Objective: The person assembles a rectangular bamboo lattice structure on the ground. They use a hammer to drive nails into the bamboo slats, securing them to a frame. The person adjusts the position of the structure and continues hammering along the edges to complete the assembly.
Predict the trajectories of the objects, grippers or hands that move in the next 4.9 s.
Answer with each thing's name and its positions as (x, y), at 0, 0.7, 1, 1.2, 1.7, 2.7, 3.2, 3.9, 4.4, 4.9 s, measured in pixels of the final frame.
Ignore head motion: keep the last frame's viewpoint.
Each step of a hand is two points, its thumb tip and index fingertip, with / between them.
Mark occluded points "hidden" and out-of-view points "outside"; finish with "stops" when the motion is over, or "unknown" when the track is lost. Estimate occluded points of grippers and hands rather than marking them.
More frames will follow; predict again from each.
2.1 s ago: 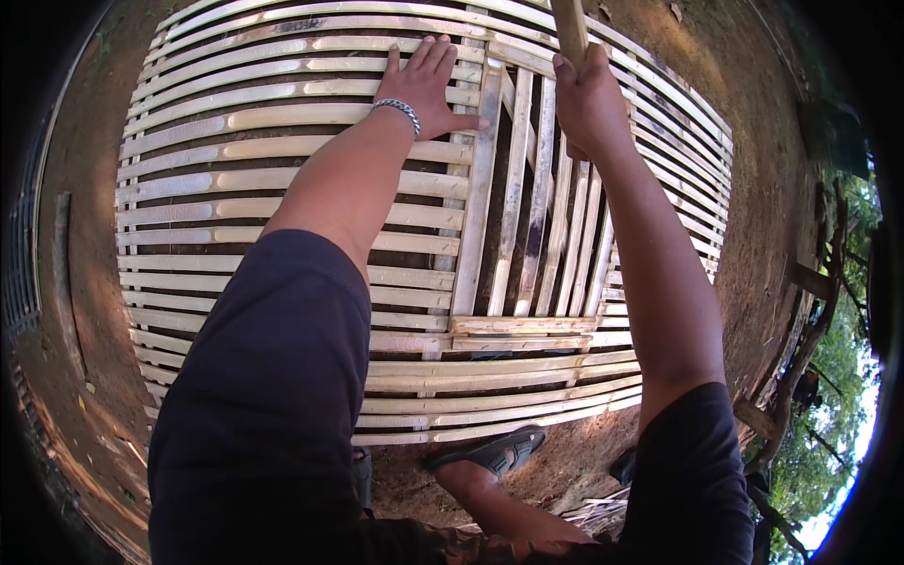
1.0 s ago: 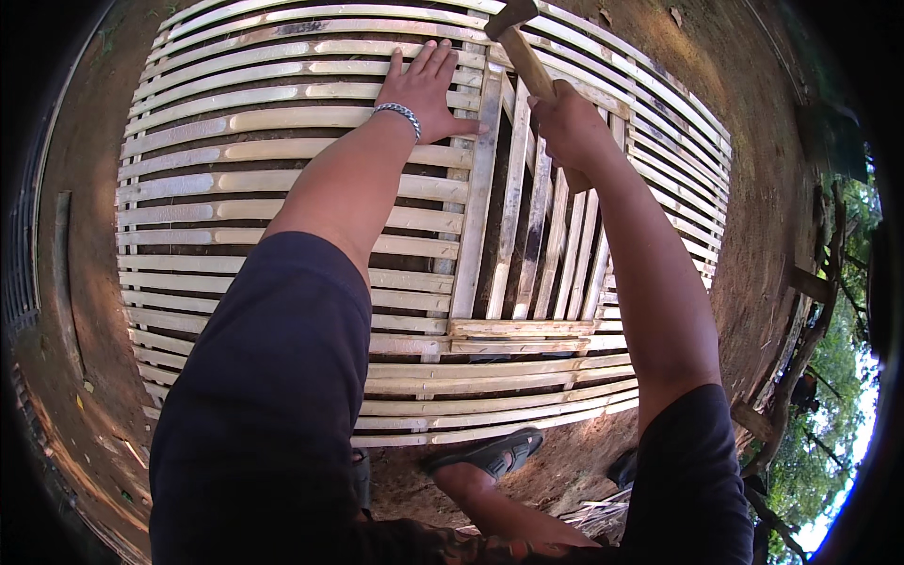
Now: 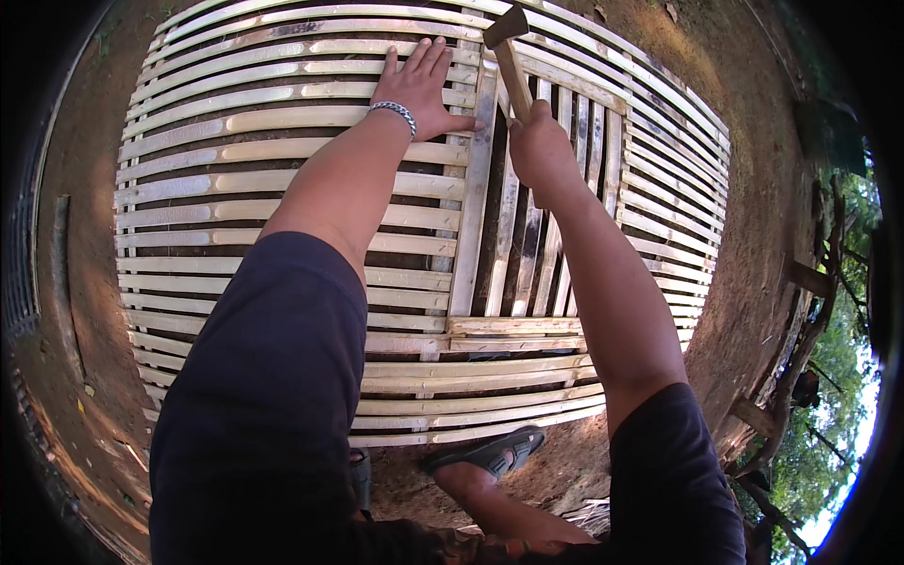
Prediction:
wooden-handled hatchet: (514, 78) (507, 80) (580, 19) (493, 81) (554, 271) (587, 469) outside outside outside hidden
right hand: (508, 125)/(531, 125) (510, 127)/(529, 122) (545, 57)/(565, 56) (491, 125)/(514, 127) (534, 318)/(537, 321) (574, 506)/(588, 488) outside outside unknown

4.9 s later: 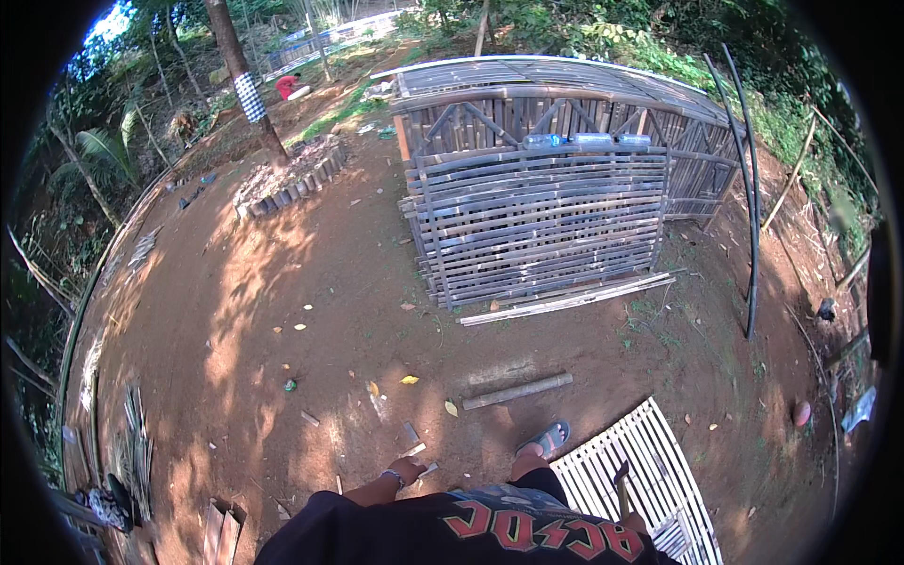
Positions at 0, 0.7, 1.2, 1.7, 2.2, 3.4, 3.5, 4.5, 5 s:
wooden-handled hatchet: (623, 492) (671, 413) (601, 526) (711, 438) (733, 500) (742, 455) (742, 454) (738, 462) (681, 502)
left hand: (425, 471)/(418, 464) (556, 300)/(552, 295) (662, 311)/(656, 308) (762, 329)/(758, 329) (759, 404)/(757, 405) (785, 503)/(784, 505) (786, 506)/(785, 507) (736, 540)/(729, 547) (680, 519)/(665, 528)
right hand: (621, 522)/(628, 515) (657, 431)/(654, 438) (599, 504)/(591, 511) (694, 427)/(691, 437) (728, 482)/(722, 486) (756, 434)/(744, 436) (755, 435)/(743, 437) (753, 453)/(745, 450) (697, 491)/(689, 491)

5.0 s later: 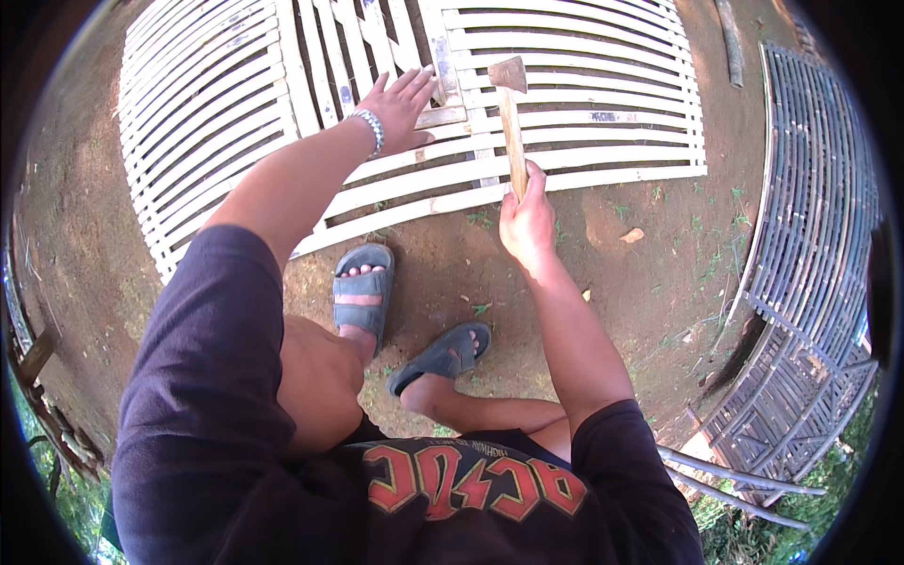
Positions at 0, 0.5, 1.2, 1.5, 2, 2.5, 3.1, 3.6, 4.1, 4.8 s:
wooden-handled hatchet: (511, 130) (495, 138) (517, 120) (504, 130) (506, 136) (526, 161) (547, 139) (582, 111) (535, 154) (547, 162)
left hand: (430, 136)/(435, 81) (446, 130)/(466, 79) unknown
right hand: (509, 194)/(529, 165) (502, 194)/(513, 167) (523, 172)/(538, 153) (515, 184)/(527, 170) (515, 185)/(528, 177) (521, 211)/(540, 192) (530, 184)/(540, 172) (552, 158)/(552, 157) (520, 200)/(529, 194) (534, 202)/(541, 200)

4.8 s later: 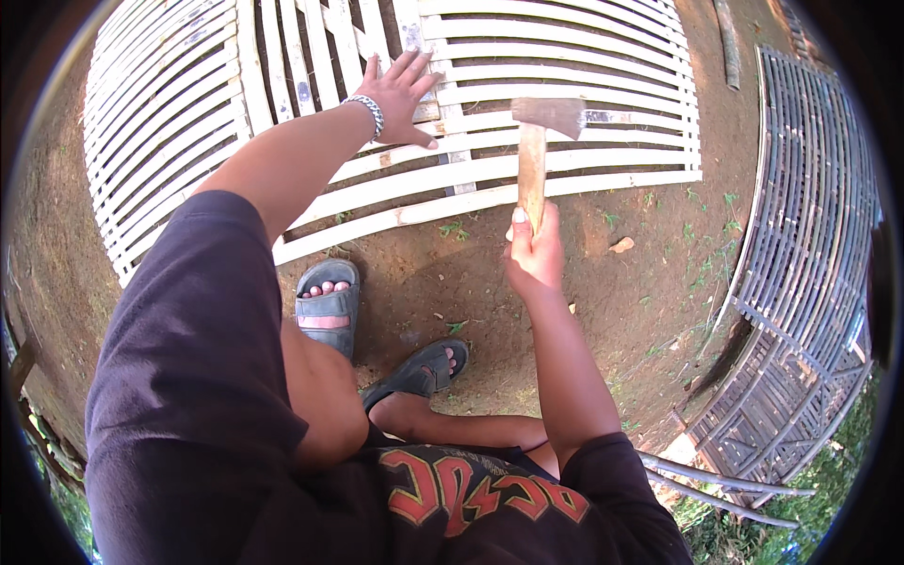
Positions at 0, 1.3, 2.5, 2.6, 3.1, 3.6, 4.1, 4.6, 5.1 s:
wooden-handled hatchet: (533, 164) (488, 187) (508, 195) (522, 202) (516, 223) (550, 224) (487, 208) (476, 215) (546, 280)
right hand: (517, 210)/(525, 207) (490, 222)/(499, 223) (493, 235)/(502, 235) (501, 240)/(509, 240) (493, 255)/(507, 251) (495, 251)/(502, 250) (483, 248)/(494, 252) (477, 252)/(488, 256) (500, 283)/(513, 273)

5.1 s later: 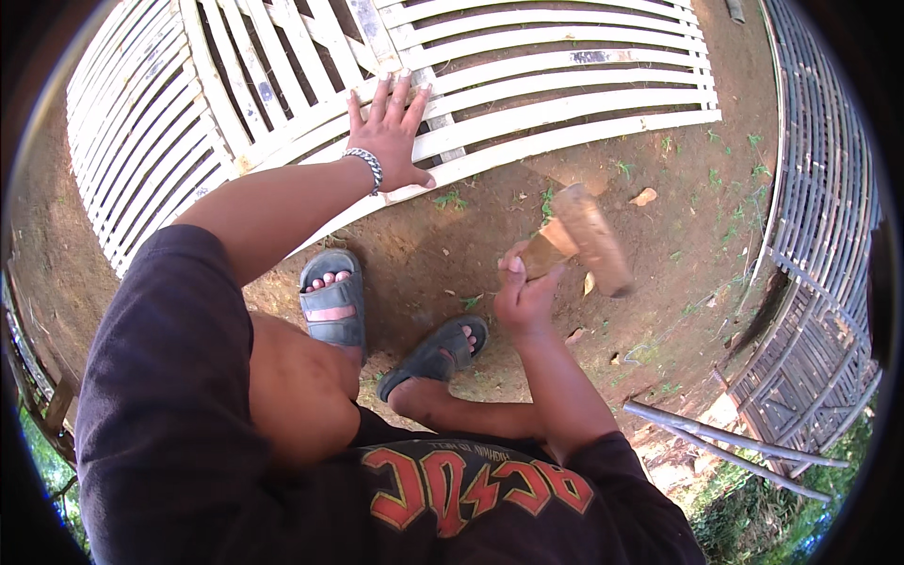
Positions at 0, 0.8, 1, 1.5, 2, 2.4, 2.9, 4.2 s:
wooden-handled hatchet: (557, 243) (551, 220) (505, 208) (490, 215) (508, 203) (510, 228) (477, 204) (535, 243)
right hand: (504, 251)/(520, 239) (491, 245)/(500, 244) (488, 247)/(495, 250) (476, 249)/(490, 249) (485, 241)/(497, 245) (482, 246)/(499, 241) (471, 244)/(488, 246) (428, 177)/(458, 161)

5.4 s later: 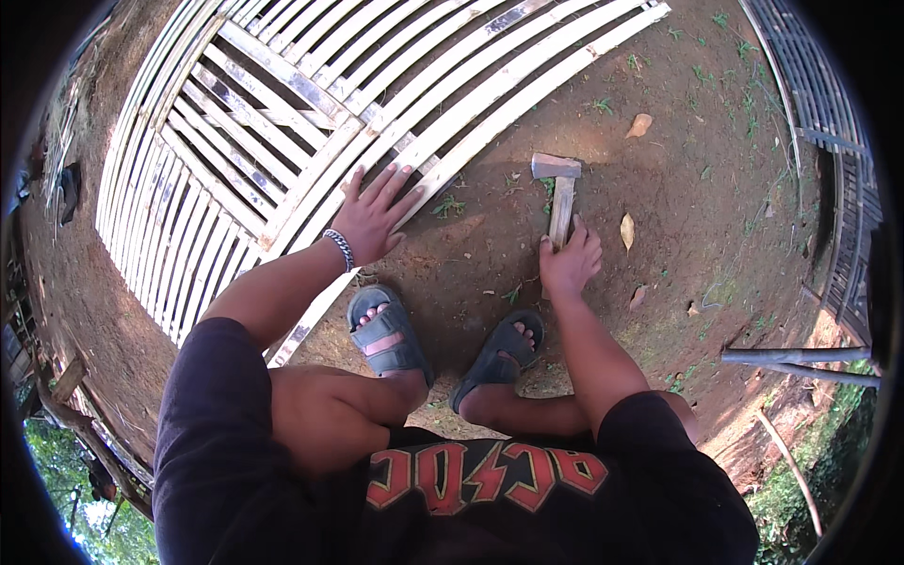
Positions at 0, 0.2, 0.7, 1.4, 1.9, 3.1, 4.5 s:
wooden-handled hatchet: (562, 203) (568, 204) (498, 205) (488, 209) (489, 200) (564, 199) (564, 199)
pale bamboo lattice panel: (275, 96) (275, 96) (275, 96) (275, 96) (275, 96) (257, 96) (356, 47)
flat grey metal bar: hidden hidden hidden hidden hidden (465, 184) (614, 73)
right hand: (541, 237)/(573, 213) (551, 247)/(576, 228) (507, 246)/(514, 225) (494, 246)/(507, 238) (499, 242)/(515, 238) (444, 194)/(470, 174) (648, 140)/(647, 137)

